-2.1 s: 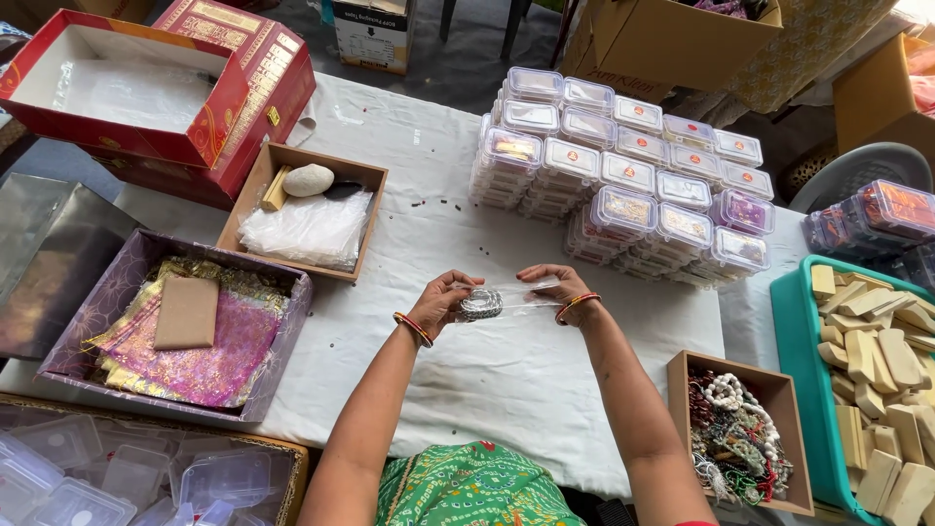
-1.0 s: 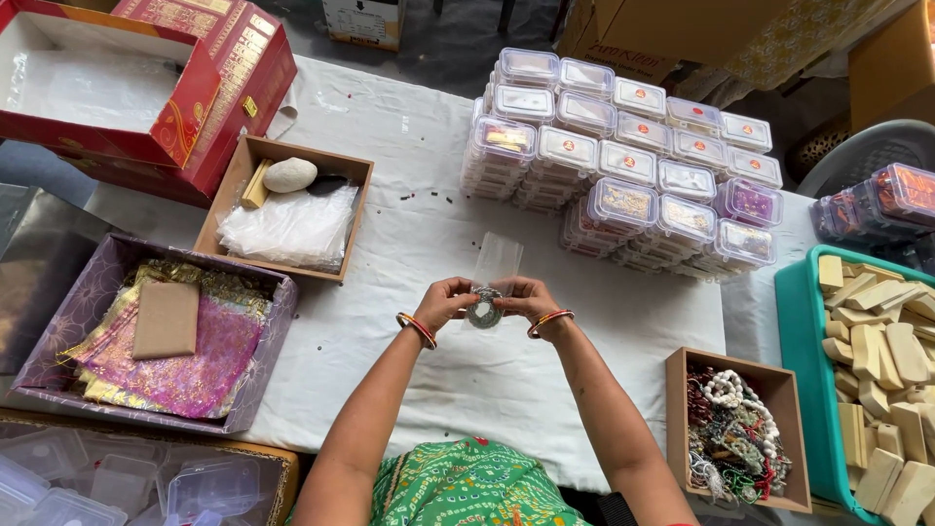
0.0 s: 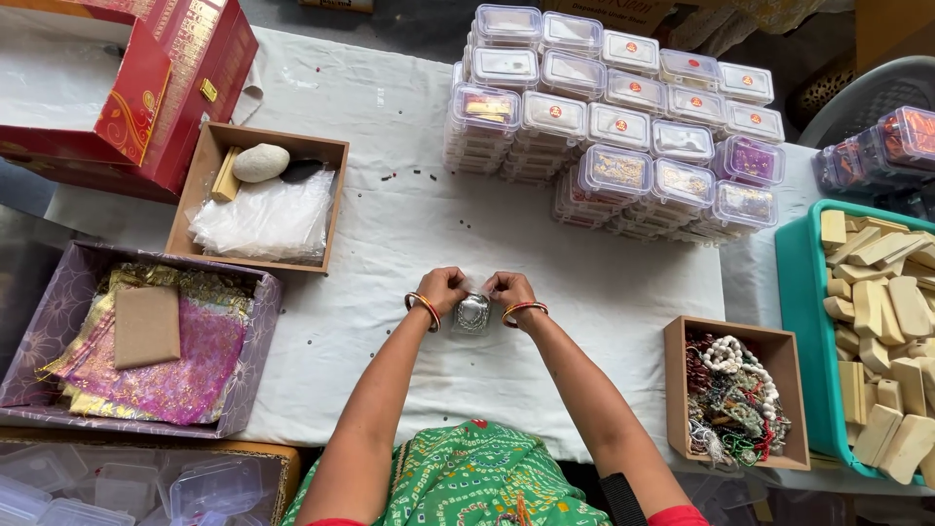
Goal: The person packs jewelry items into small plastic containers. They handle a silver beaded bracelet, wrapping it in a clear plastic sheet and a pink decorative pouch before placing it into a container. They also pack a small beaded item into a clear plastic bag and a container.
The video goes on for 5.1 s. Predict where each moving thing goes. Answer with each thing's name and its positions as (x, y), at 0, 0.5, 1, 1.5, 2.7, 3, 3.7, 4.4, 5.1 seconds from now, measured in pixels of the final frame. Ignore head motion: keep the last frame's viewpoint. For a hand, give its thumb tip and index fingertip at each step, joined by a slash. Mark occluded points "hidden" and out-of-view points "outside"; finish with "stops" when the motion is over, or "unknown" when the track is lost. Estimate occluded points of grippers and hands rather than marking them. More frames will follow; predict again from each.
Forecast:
pink pouch with gold trim: (168, 355) (168, 355) (168, 355) (168, 355) (168, 355) (206, 354) (131, 314) (409, 294) (390, 278)
left hand: (466, 291)/(463, 287) (456, 290)/(462, 287) (452, 318)/(463, 305) (464, 296)/(467, 291) (227, 335)/(195, 321) (238, 366)/(213, 325) (103, 301)/(102, 291) (368, 265)/(371, 250) (433, 304)/(430, 301)
right hand: (486, 298)/(486, 293) (487, 316)/(478, 299) (486, 323)/(475, 308) (479, 320)/(484, 283) (501, 303)/(497, 297) stops

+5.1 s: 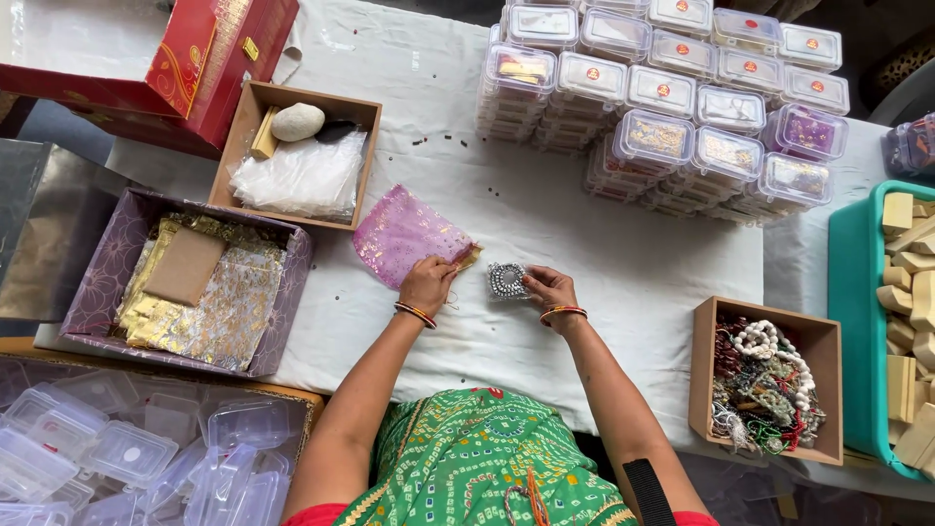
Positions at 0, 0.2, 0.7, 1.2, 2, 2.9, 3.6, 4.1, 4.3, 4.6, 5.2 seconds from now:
silver beaded bracelet: (507, 281) (513, 266) (498, 288) (482, 256) (530, 248) (530, 270) hidden hidden hidden hidden hidden
small clear plastic bag: (505, 282) (513, 266) (498, 288) (482, 256) hidden hidden hidden hidden hidden hidden hidden
pink pouch with gold trim: (409, 240) (422, 241) (434, 254) (454, 248) (518, 254) (515, 279) (519, 294) (515, 324) (511, 319) (508, 329) (506, 311)
left hand: (454, 272)/(452, 269) (470, 274)/(471, 272) (483, 278)/(497, 257) (472, 301)/(485, 268) (512, 266)/(490, 238) (515, 315)/(520, 289) (512, 292)/(510, 273) (525, 288)/(532, 273) (510, 262)/(517, 244) (509, 260)/(519, 241) (519, 295)/(516, 264)
right hand: (526, 276)/(523, 268) (533, 270)/(535, 260) (504, 285)/(511, 279) (502, 262)/(511, 260) (548, 263)/(553, 258) (540, 284)/(568, 273) (532, 276)/(533, 262) (536, 281)/(534, 268) (532, 287)/(529, 266) (521, 279)/(526, 265) (547, 263)/(542, 257)

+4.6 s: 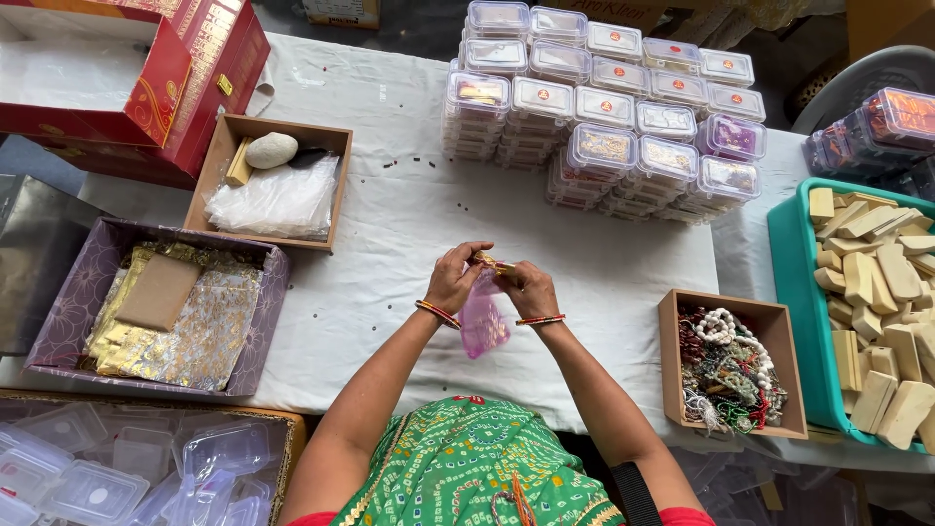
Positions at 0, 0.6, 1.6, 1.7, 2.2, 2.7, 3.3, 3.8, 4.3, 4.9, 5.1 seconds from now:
silver beaded bracelet: hidden hidden hidden hidden hidden hidden hidden (462, 310) (454, 315) (443, 331) (438, 326)
pink pouch with gold trim: (484, 314) (483, 290) (497, 296) (497, 295) (488, 299) (487, 281) (503, 272) (501, 293) (490, 297) (476, 319) (477, 313)
left hand: (481, 262)/(489, 244) (493, 294)/(488, 266) (492, 267)/(494, 263) (491, 265)/(491, 261) (487, 260)/(489, 262) (486, 253)/(491, 256) (467, 300)/(452, 256) (458, 284)/(464, 287) (441, 271)/(440, 275) (447, 290)/(427, 269) (436, 292)/(439, 287)
right hand: (494, 282)/(498, 269) (517, 262)/(512, 256) (523, 269)/(517, 260) (517, 273)/(514, 264) (490, 298)/(495, 292) (485, 291)/(493, 283) (512, 273)/(521, 269) (553, 267)/(559, 269) (464, 310)/(459, 300) (518, 286)/(544, 258) (526, 282)/(532, 277)

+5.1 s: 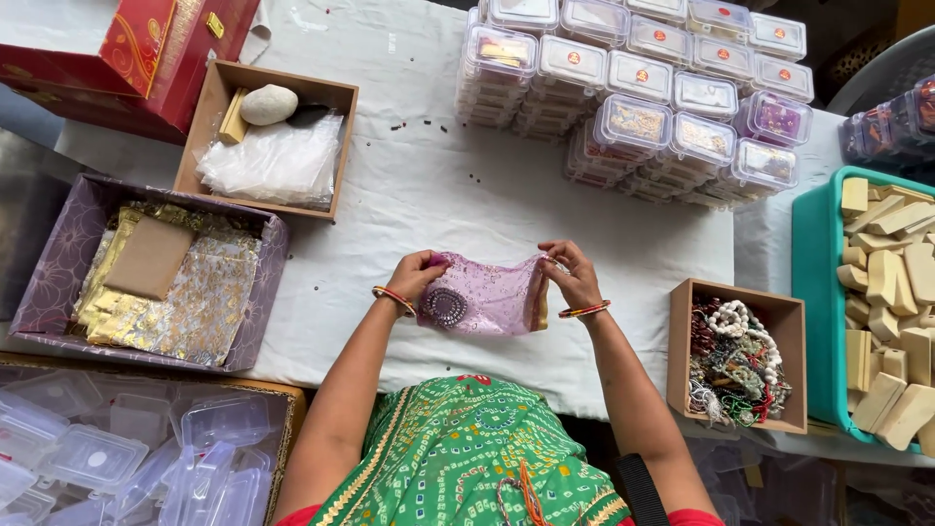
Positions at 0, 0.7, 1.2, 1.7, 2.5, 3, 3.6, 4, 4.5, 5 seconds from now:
silver beaded bracelet: (444, 305) (432, 286) (436, 275) (436, 278) (441, 281) (444, 283) (440, 293) (442, 290) (445, 292) (447, 296)
pink pouch with gold trim: (485, 294) (476, 260) (468, 254) (472, 259) (441, 272) (448, 269) (475, 274) (475, 272) (481, 286) (482, 294)
left hand: (443, 269)/(447, 264) (421, 237)/(428, 240) (420, 222)/(418, 228) (433, 243)/(434, 240) (422, 253)/(419, 253) (435, 274)/(431, 257) (429, 253)/(431, 250) (429, 245)/(420, 225) (429, 282)/(432, 286) (430, 311)/(435, 302)
right hand: (539, 265)/(546, 261) (535, 209)/(535, 212) (502, 244)/(547, 215) (508, 249)/(540, 199) (430, 294)/(428, 261) (441, 264)/(441, 260) (510, 242)/(526, 202) (519, 251)/(522, 243) (531, 272)/(522, 267) (539, 295)/(524, 292)

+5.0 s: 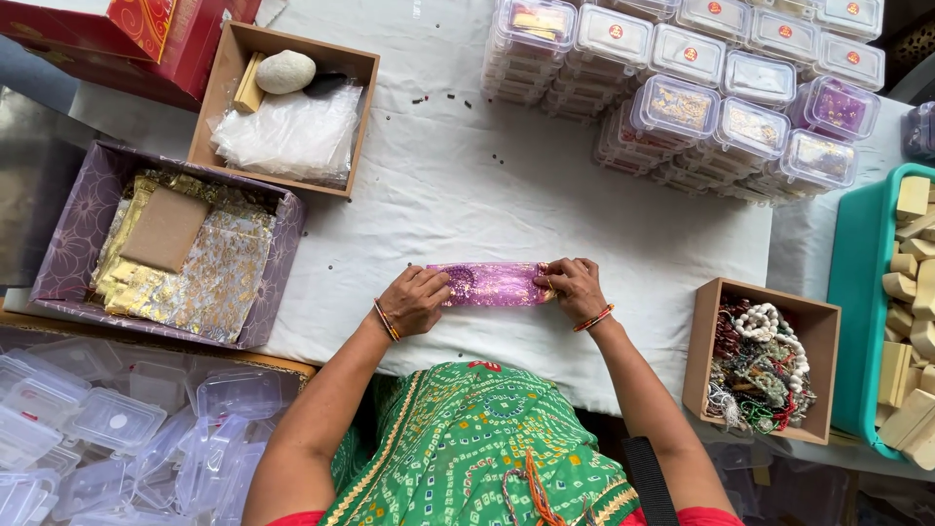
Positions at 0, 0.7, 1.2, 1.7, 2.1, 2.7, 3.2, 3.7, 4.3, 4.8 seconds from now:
pink pouch with gold trim: (494, 283) (485, 272) (504, 270) (479, 266) (478, 248) (490, 252) (502, 276) (521, 241) (506, 264) (507, 270)
left hand: (439, 300)/(444, 290) (446, 289)/(456, 272) (461, 295)/(462, 270) (454, 285)/(453, 281) (462, 252)/(466, 244) (480, 247)/(480, 243) (488, 252)/(493, 240) (502, 262)/(492, 226) (500, 260)/(506, 250) (500, 249)/(500, 247)
right hand: (552, 286)/(537, 282) (513, 263)/(519, 240) (477, 272)/(469, 263) (516, 255)/(506, 260) (502, 260)/(502, 261) (493, 291)/(489, 271) (511, 270)/(514, 245) (521, 261)/(516, 247) (521, 261)/(509, 241) (517, 254)/(510, 248)

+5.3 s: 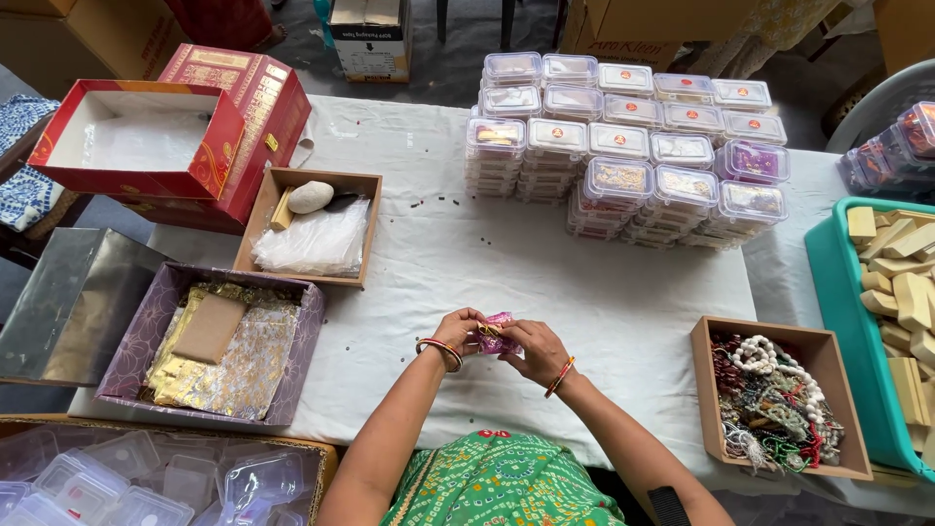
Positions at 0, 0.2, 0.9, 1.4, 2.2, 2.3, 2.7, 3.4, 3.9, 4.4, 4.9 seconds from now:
pink pouch with gold trim: (495, 335) (496, 336) (501, 329) (529, 321) (535, 318) (537, 316) (532, 327) (529, 295) (478, 311) (475, 323) (484, 317)
clear plastic container: outside outside outside outside (190, 504) (237, 437) (465, 325) (470, 307) (480, 337) (483, 332) (484, 329)
left hand: (481, 324)/(483, 319) (484, 322)/(486, 323) (477, 330)/(471, 300) (281, 493)/(223, 451) (190, 525)/(152, 504) (237, 460)/(204, 427) (457, 318)/(447, 285) (461, 305)/(436, 299) (470, 349)/(457, 315) (471, 355)/(452, 303) (470, 349)/(457, 316)
right hand: (500, 361)/(498, 333) (507, 345)/(504, 333) (517, 317)/(506, 306) (546, 312)/(532, 303) (553, 311)/(537, 300) (557, 309)/(542, 299) (553, 319)/(538, 309) (552, 291)/(541, 273) (486, 313)/(486, 296) (482, 319)/(481, 309) (496, 317)/(500, 294)

